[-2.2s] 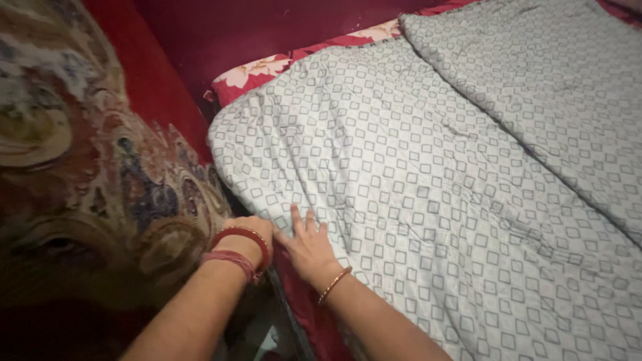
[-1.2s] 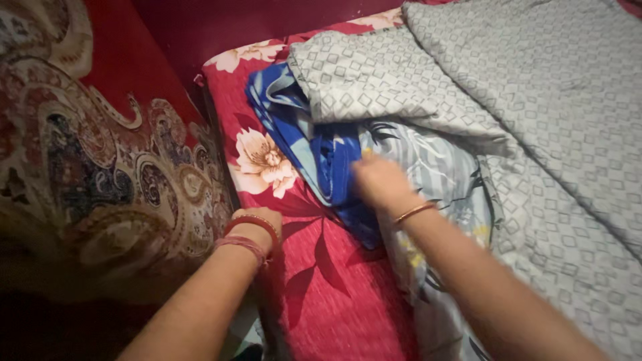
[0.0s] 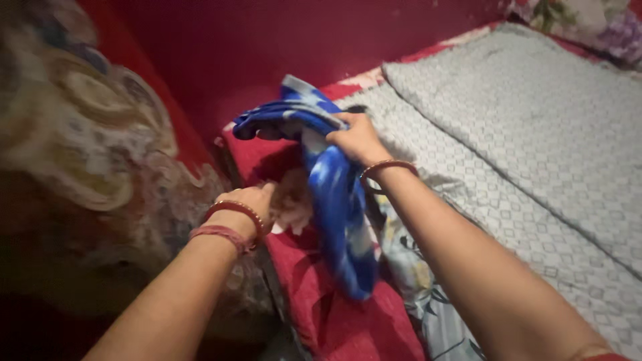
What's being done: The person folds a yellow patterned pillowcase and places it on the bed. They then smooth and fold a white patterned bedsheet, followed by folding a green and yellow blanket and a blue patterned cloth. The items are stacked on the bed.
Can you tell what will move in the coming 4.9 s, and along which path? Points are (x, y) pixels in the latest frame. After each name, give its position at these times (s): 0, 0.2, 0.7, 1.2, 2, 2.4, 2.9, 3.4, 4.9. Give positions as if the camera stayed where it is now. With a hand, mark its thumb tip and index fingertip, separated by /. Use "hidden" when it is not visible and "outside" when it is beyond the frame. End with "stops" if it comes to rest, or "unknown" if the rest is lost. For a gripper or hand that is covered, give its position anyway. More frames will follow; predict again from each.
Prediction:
blue and white floral fleece cloth: (329, 170) (315, 183) (297, 182) (164, 134) (41, 56) outside outside outside outside
left hand: (269, 216)/(266, 198) (292, 175)/(286, 170) (313, 191)/(248, 36) outside unknown
right hand: (331, 136)/(331, 119) (338, 105)/(335, 103) (351, 34)/(342, 37) unknown

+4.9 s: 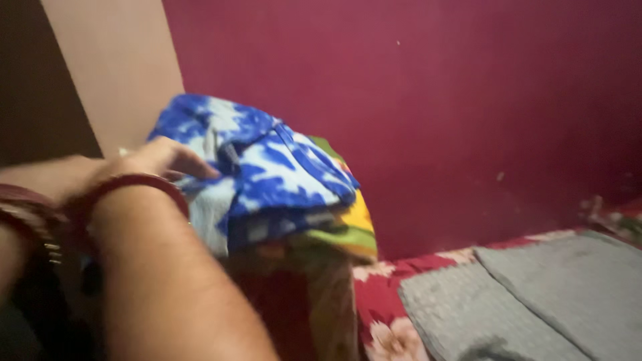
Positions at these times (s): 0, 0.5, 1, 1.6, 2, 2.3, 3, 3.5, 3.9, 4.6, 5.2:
grey diamond-patterned bedsheet: (512, 321) (512, 321) (512, 321) (512, 321) (512, 321) (512, 321) outside outside outside outside outside
blue and white floral fleece cloth: (246, 175) (265, 167) (225, 172) (229, 178) (229, 178) (229, 178) hidden hidden hidden hidden hidden
left hand: (196, 171)/(187, 165) (198, 217)/(190, 206) (242, 253)/(233, 246) outside/(265, 353) outside outside outside outside outside outside outside
right hand: (244, 174)/(251, 170) (245, 205)/(256, 198) (278, 271)/(278, 261) outside outside outside outside outside outside outside outside

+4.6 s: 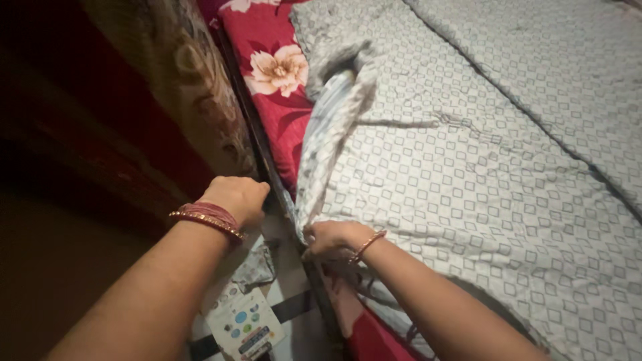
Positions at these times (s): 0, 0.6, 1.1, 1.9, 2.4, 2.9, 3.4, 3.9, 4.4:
grey diamond-patterned bedsheet: (471, 191) (467, 160) (450, 134) (406, 69) (401, 116) (411, 130) (431, 150) (469, 170) (503, 182)
left hand: (258, 212)/(257, 199) (268, 156)/(269, 147) (290, 115)/(289, 95) (228, 34)/outside (260, 101)/(255, 97) (285, 125)/(286, 123) (289, 147)/(291, 145) (332, 179)/(333, 179) (382, 236)/(381, 230)
right hand: (310, 258)/(312, 240) (342, 156)/(349, 148) (341, 108)/(369, 81) (289, 80)/(289, 72) (267, 140)/(269, 127) (313, 162)/(331, 154) (292, 204)/(288, 196) (418, 282)/(411, 245) (421, 285)/(421, 268)

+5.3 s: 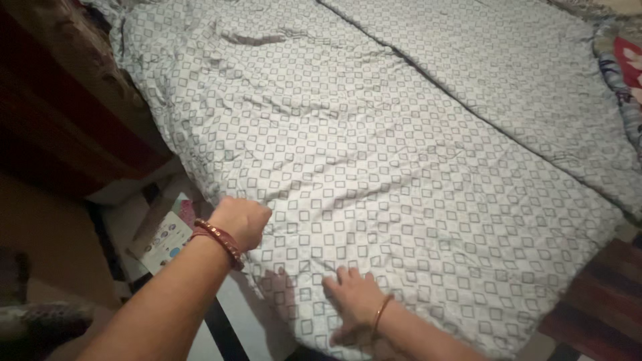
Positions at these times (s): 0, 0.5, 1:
grey diamond-patterned bedsheet: (351, 150) (375, 163) (375, 167)
left hand: (254, 226)/(256, 226) (260, 294)/(259, 282) (271, 329)/(273, 316)
right hand: (339, 335)/(333, 288) (334, 313)/(330, 300) (344, 339)/(339, 315)

